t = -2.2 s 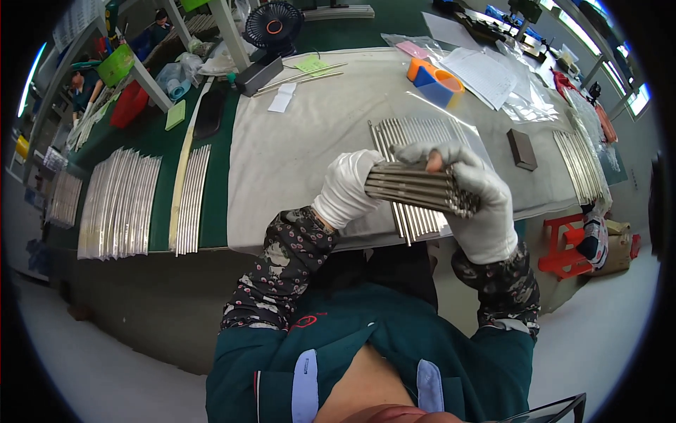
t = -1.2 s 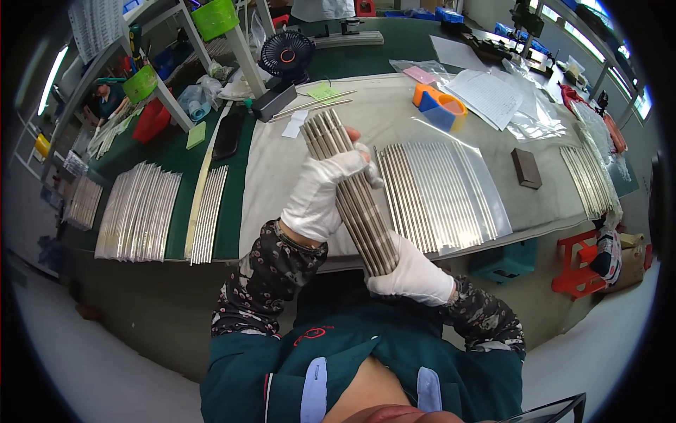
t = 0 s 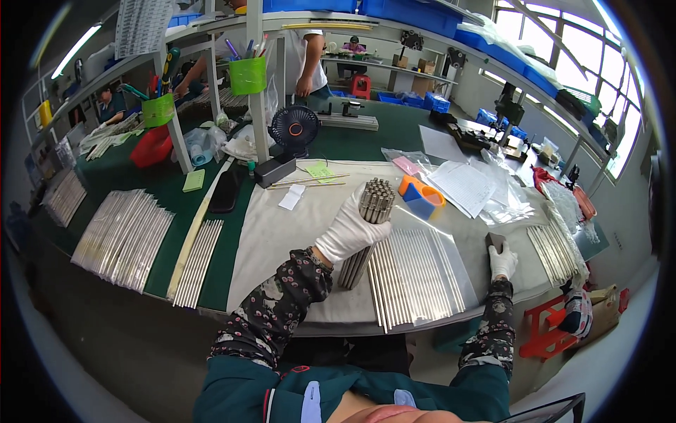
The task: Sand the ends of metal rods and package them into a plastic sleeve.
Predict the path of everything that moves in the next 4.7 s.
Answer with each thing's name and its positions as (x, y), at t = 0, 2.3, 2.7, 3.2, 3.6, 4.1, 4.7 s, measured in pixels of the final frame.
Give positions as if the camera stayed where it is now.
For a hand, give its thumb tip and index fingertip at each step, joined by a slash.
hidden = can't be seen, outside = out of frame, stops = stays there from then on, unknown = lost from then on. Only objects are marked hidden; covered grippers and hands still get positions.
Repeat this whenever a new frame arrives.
bundle of metal rods: (364, 235) (361, 230) (356, 235) (328, 287) (422, 335) (446, 348) (400, 339)
brown sanding block: (494, 243) (492, 224) (495, 254) stops
clear plastic sleeve: (433, 273) (433, 273) (433, 273) (433, 273) (433, 273) (431, 266) (418, 274)
left hand: (391, 225)/(388, 202) (386, 220)/(381, 200) (381, 224)/(377, 202) (348, 240)/(344, 231) (438, 303)/(430, 286) (426, 302)/(421, 300) (410, 337)/(409, 333)
right hand: (494, 245)/(508, 240) (486, 226)/(498, 222) (414, 253)/(422, 220) (339, 347)/(334, 325) (404, 395)/(397, 368) (429, 397)/(424, 372) (406, 392)/(394, 373)

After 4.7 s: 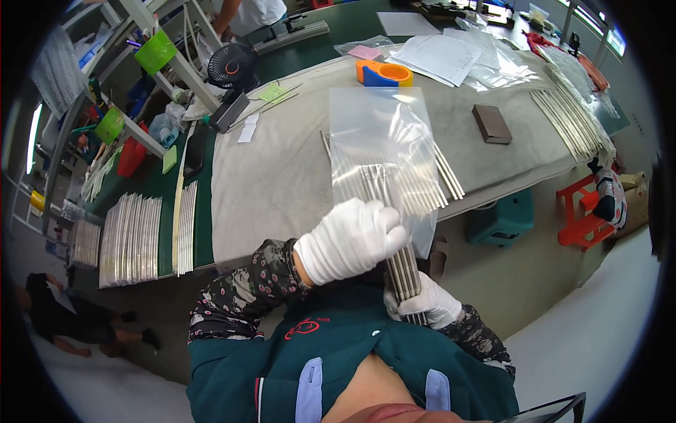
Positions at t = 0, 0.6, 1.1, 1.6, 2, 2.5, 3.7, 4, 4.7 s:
bundle of metal rods: (395, 245) (330, 211) (299, 191) (281, 189) (281, 180) stops
bundle of metal rods: (407, 169) (407, 169) (407, 169) (407, 169) (407, 169) (391, 176) (388, 193) (382, 192) (330, 92)
clear plastic sleeve: (382, 164) (321, 180) (286, 202) (300, 205) (287, 207) (292, 200) stops
left hand: (391, 244)/(383, 240) (322, 273)/(314, 276) (278, 274)/(270, 280) (282, 289)/(274, 296) (264, 267)/(254, 262) (356, 215)/(392, 181) (415, 233)/(418, 225) (413, 233)/(412, 223) (356, 104)/(338, 77)
right hand: (401, 313)/(389, 289) (346, 267)/(331, 247) (313, 238)/(307, 208) (297, 256)/(288, 223) (406, 224)/(396, 216) (434, 165)/(452, 171) (416, 243)/(400, 256) (419, 242)/(397, 257) (299, 69)/(309, 42)

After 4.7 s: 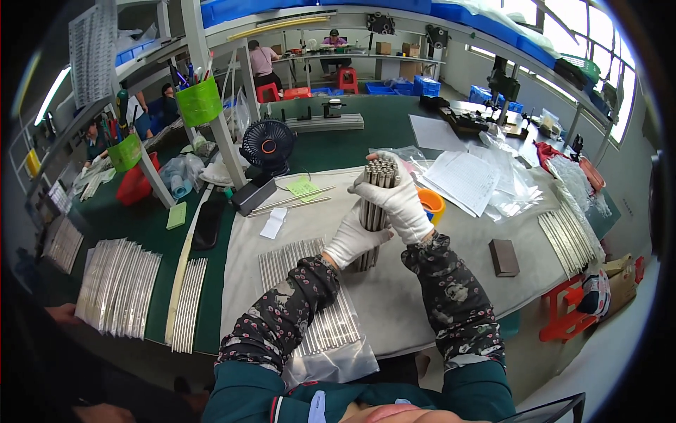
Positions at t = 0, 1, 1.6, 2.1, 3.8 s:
bundle of metal rods: (373, 215) (388, 248) (379, 257) (400, 231) hidden
brown sanding block: (504, 257) (497, 244) (394, 214) (388, 195) (345, 225)
left hand: (392, 229)/(379, 196) (418, 229)/(404, 213) (419, 220)/(413, 188) (434, 216)/(441, 197) (433, 211)/(435, 197)
right hand: (356, 192)/(368, 160) (473, 239)/(503, 221) (424, 215)/(424, 183) (435, 206)/(425, 177) (415, 210)/(404, 179)

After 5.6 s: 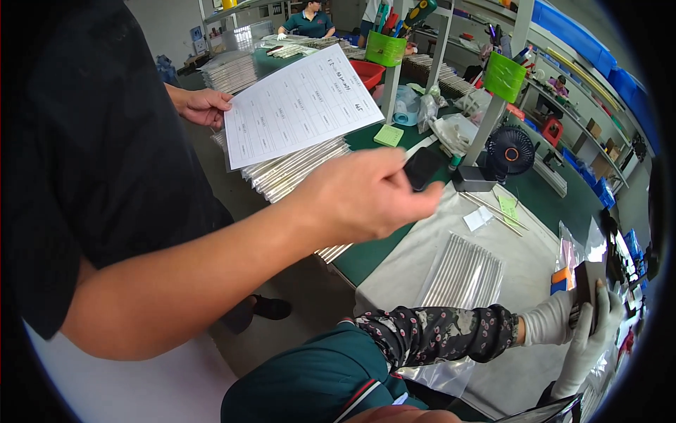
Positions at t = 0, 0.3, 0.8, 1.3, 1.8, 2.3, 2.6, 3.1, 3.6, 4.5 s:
bundle of metal rods: (565, 314) (559, 320) (550, 328) (548, 320) (548, 320) (548, 317) (548, 321) (561, 322) (553, 322) (538, 334)
brown sanding block: (589, 288) (582, 295) (616, 316) (564, 376) (570, 372) (570, 372) (570, 372) (552, 371) hidden hidden
left hand: (529, 245)/(539, 238) (520, 117)/(550, 131) (571, 321)/(582, 306) (560, 324)/(571, 301) (551, 336)/(566, 305) (551, 338)/(564, 305) (549, 341)/(565, 308) (565, 336)/(583, 308) (563, 331)/(582, 306) (572, 335)/(585, 306)
right hand: (595, 320)/(609, 293) (585, 319)/(599, 290) (581, 330)/(600, 310) (540, 373)/(548, 373) (584, 333)/(578, 351) (579, 342)/(580, 349) (573, 346)/(578, 348) (529, 383)/(553, 366) (581, 363)/(609, 330) (593, 328)/(608, 306)

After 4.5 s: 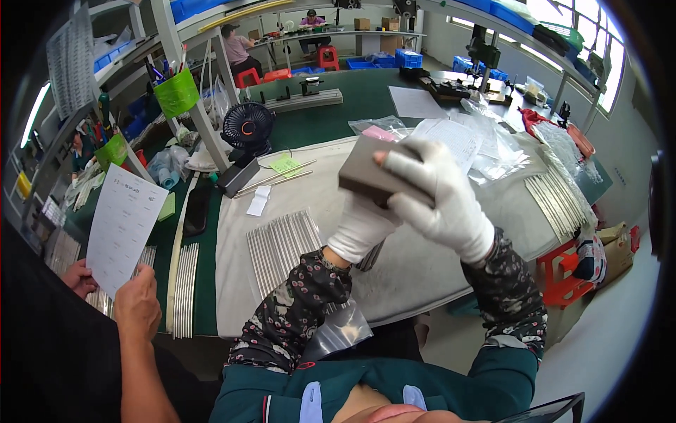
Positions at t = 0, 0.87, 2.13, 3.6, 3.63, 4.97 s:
bundle of metal rods: (372, 233) (373, 212) (371, 227) (374, 223) (372, 222) (370, 216)
brown sanding block: (384, 172) (422, 135) (366, 167) (494, 210) (494, 210) (388, 155)
left hand: (408, 199)/(395, 168) (398, 197)/(390, 174) (396, 192)/(391, 154) (405, 205)/(400, 181) (406, 203)/(400, 178) (388, 184)/(387, 166)
right hand: (411, 177)/(407, 147) (412, 160)/(410, 132) (378, 188)/(369, 151) (348, 173)/(350, 175) (346, 173)/(350, 174) (404, 180)/(397, 144)

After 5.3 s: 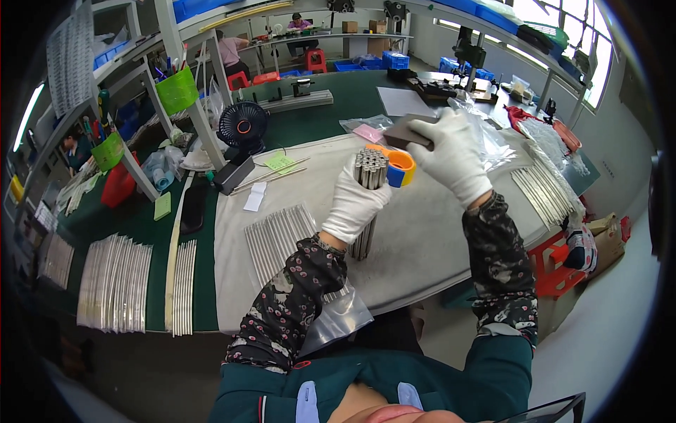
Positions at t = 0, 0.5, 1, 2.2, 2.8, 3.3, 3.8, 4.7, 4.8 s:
bundle of metal rods: (365, 204) (373, 210) (415, 226) (286, 370) (294, 376) stops
brown sanding block: (411, 133) (460, 210) stops
left hand: (388, 181)/(384, 164) (393, 202)/(386, 178) (399, 271)/(397, 253) (269, 371)/(275, 369) (279, 378)/(285, 375) (278, 378)/(284, 374) (280, 378)/(285, 377) stops
right hand: (410, 160)/(410, 138) (401, 211)/(413, 168) (430, 179)/(431, 172) (276, 387)/(266, 370) (281, 393)/(272, 376) stops

